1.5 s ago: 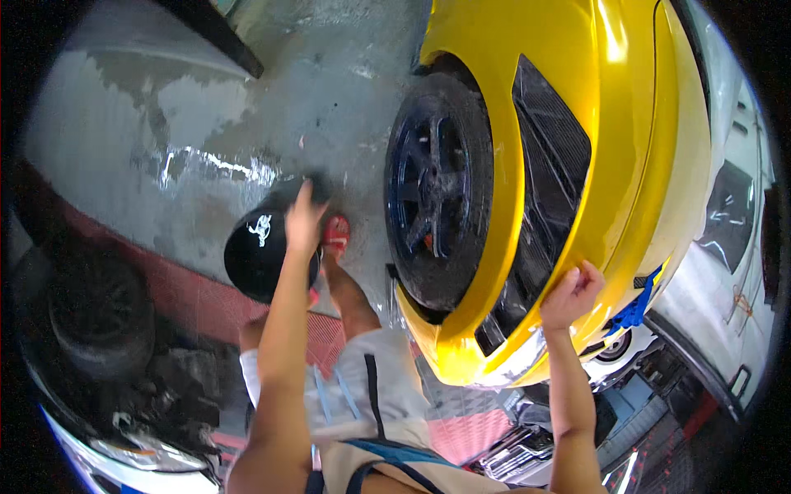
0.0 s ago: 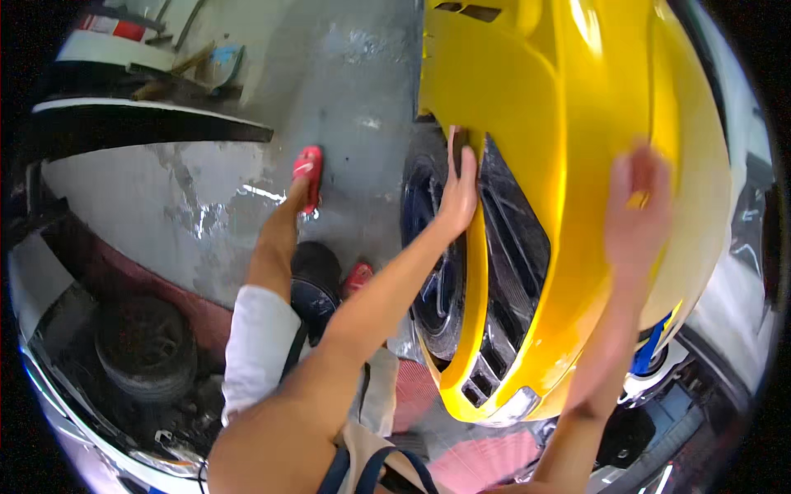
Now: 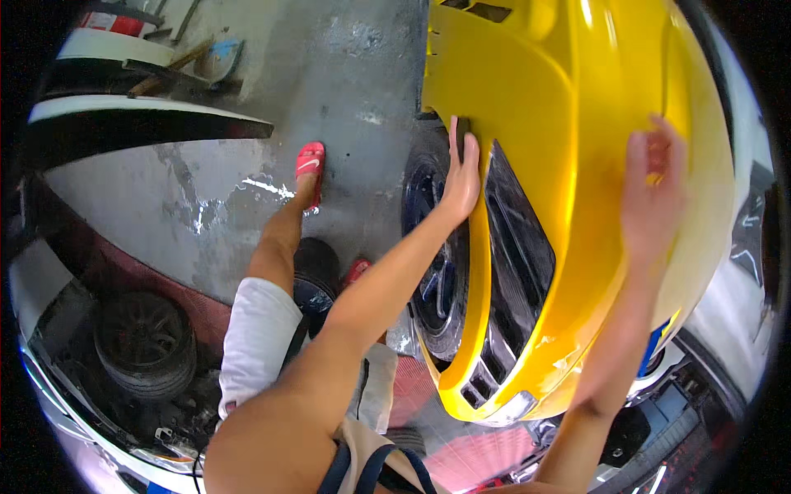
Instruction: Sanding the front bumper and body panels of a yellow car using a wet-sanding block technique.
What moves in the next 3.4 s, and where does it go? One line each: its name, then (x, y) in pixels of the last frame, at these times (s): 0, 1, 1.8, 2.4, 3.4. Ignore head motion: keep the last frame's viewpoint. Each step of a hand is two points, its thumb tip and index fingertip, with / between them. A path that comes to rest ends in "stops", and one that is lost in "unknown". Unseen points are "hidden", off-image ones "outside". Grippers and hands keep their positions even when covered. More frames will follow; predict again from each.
black sandpaper sheet: (462, 136) (422, 97) (434, 115) (426, 110) (447, 39)
left hand: (463, 136)/(460, 145) (428, 88)/(421, 94) (436, 106)/(436, 118) (429, 100)/(428, 106) (455, 40)/(443, 31)
right hand: (634, 136)/(650, 117) (609, 126)/(620, 83) (598, 123)/(610, 78) (608, 123)/(620, 80) (633, 144)/(645, 120)

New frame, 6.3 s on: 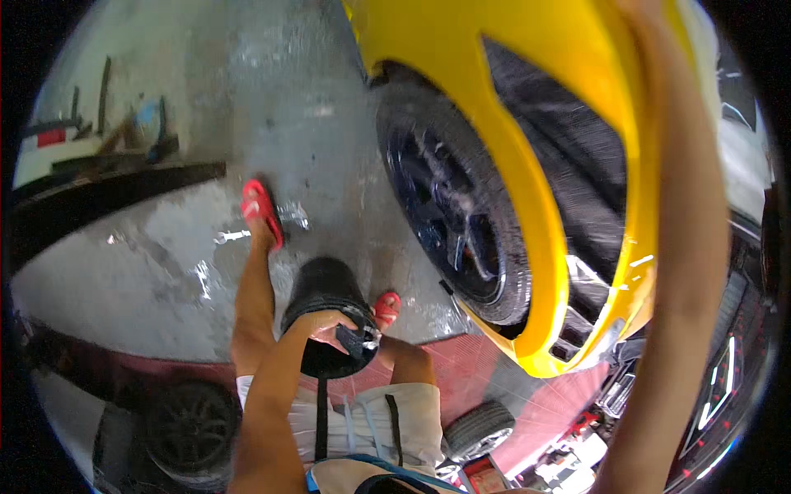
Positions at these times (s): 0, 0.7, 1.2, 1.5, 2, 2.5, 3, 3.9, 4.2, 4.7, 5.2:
black sandpaper sheet: (355, 338) outside (624, 60) (626, 44) outside outside outside hidden hidden hidden hidden
left hand: (353, 328)/(360, 328) outside (637, 61)/outside (648, 58)/outside outside outside outside unknown
right hand: outside outside outside outside outside outside outside outside outside outside (619, 8)/outside

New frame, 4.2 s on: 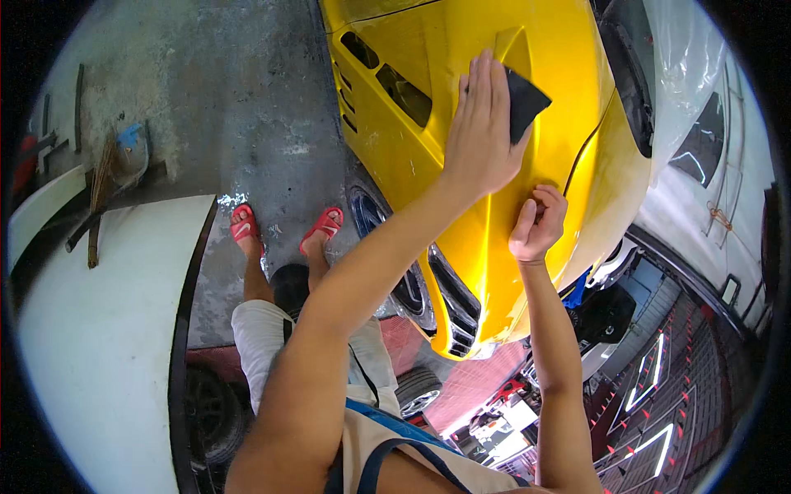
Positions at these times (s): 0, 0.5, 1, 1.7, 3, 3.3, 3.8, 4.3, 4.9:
black sandpaper sheet: (517, 101) (501, 135) (505, 128) (501, 111) (495, 104) (502, 105) (494, 125) (487, 110) (488, 137)
left hand: (524, 133)/(495, 71) (505, 151)/(490, 96) (515, 141)/(496, 81) (485, 116)/(508, 73) (481, 125)/(512, 68) (492, 129)/(509, 72) (494, 152)/(498, 84) (477, 104)/(515, 82) (483, 144)/(508, 99)
right hand: (529, 198)/(536, 190) (522, 205)/(534, 196) (515, 218)/(528, 206) (510, 228)/(525, 217) (509, 227)/(524, 215) (510, 229)/(524, 217) (511, 236)/(526, 223) stops

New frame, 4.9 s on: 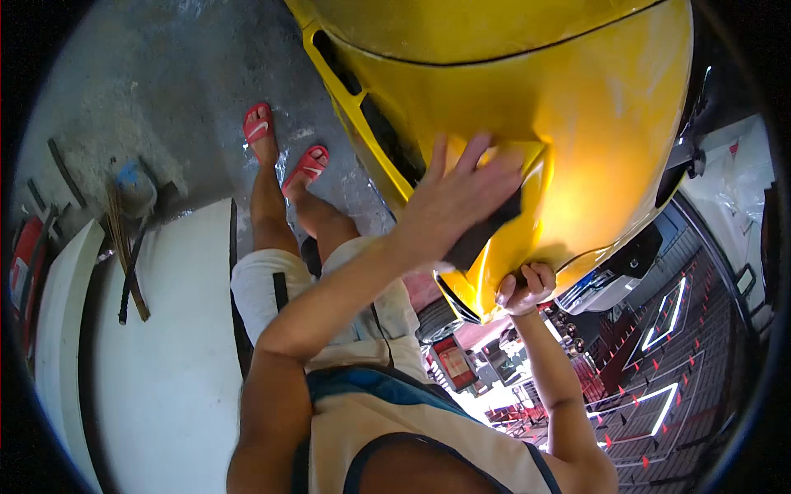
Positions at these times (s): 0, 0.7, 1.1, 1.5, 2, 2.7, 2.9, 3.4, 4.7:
black sandpaper sheet: (487, 220) (491, 239) (480, 260) (492, 265) (487, 250) (511, 162) (490, 255) (446, 308) (342, 292)
left hand: (484, 213)/(518, 176) (490, 235)/(483, 204) (481, 262)/(472, 241) (493, 272)/(467, 245) (499, 262)/(458, 232) (510, 185)/(503, 136) (497, 236)/(495, 206) (455, 311)/(463, 294) (343, 284)/(337, 283)
right hand: (508, 277)/(524, 267) (522, 246)/(538, 240) (520, 244)/(535, 241) unknown

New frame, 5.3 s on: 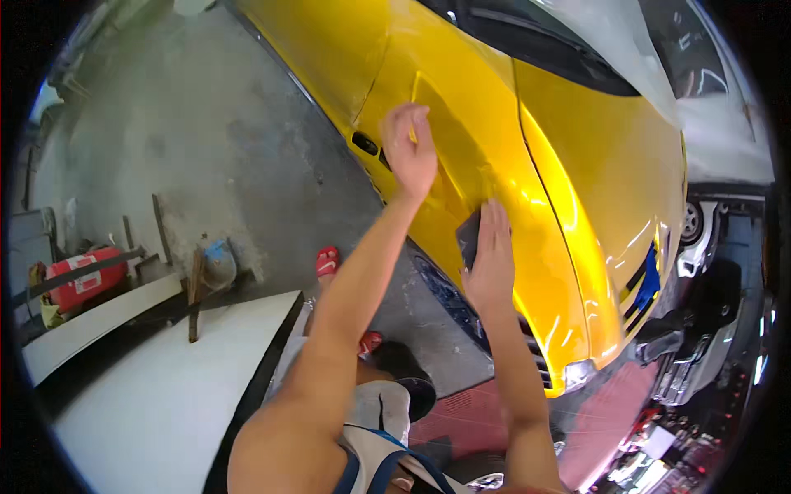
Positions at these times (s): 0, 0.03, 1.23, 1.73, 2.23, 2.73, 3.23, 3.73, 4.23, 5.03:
black sandpaper sheet: (472, 237) (472, 244) (444, 175) (495, 234) (476, 189) (437, 122) (456, 129) (467, 176) (445, 140) (457, 154)
left hand: (421, 121)/(426, 120) (413, 102)/(414, 100) (379, 96)/(369, 86) (400, 130)/(403, 127) (391, 176)/(394, 171) (381, 203)/(385, 198) (387, 210)/(390, 204) (379, 216)/(379, 208) (386, 209)/(388, 201) (376, 254)/(379, 249)
right hand: (471, 251)/(486, 213) (471, 258)/(489, 212) (442, 194)/(444, 133) (479, 238)/(494, 187) (466, 206)/(480, 158) (440, 150)/(440, 96) (451, 142)/(446, 100) (460, 181)/(464, 140) (429, 154)/(448, 110) (446, 170)/(455, 123)

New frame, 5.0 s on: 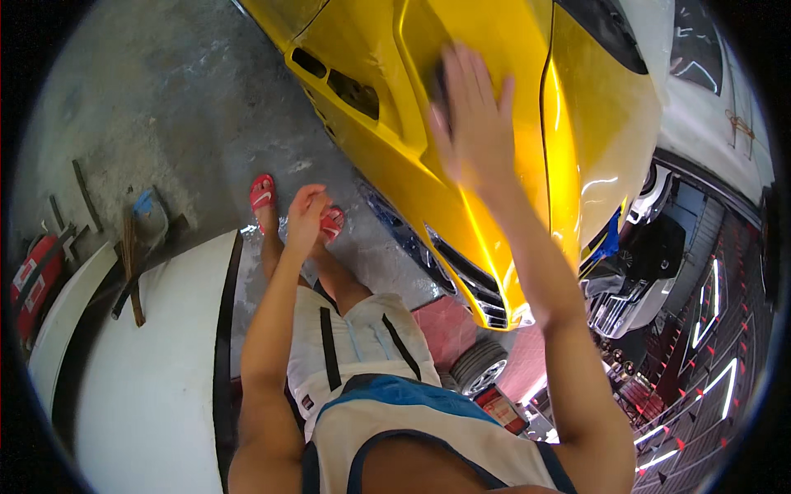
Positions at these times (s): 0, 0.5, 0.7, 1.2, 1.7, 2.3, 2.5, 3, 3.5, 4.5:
black sandpaper sheet: (445, 93) (479, 115) outside (449, 73) (423, 343) (344, 319) (325, 313) (480, 293) (466, 146) (491, 204)
left hand: (320, 195)/(323, 187) (314, 203)/(316, 197) (333, 197)/(336, 192) (346, 136)/(347, 130) (504, 192)/(506, 151) (386, 331)/(389, 326) (374, 319)/(371, 317) (453, 262)/(469, 271) (444, 9)/outside (399, 19)/outside
right hand: (426, 110)/(450, 54) (464, 114)/(468, 62) (422, 28)/outside (438, 119)/(459, 60) (415, 347)/(416, 338) (316, 296)/(312, 292) (329, 313)/(326, 309) (480, 321)/(487, 302) (463, 190)/(499, 137) (468, 207)/(505, 157)

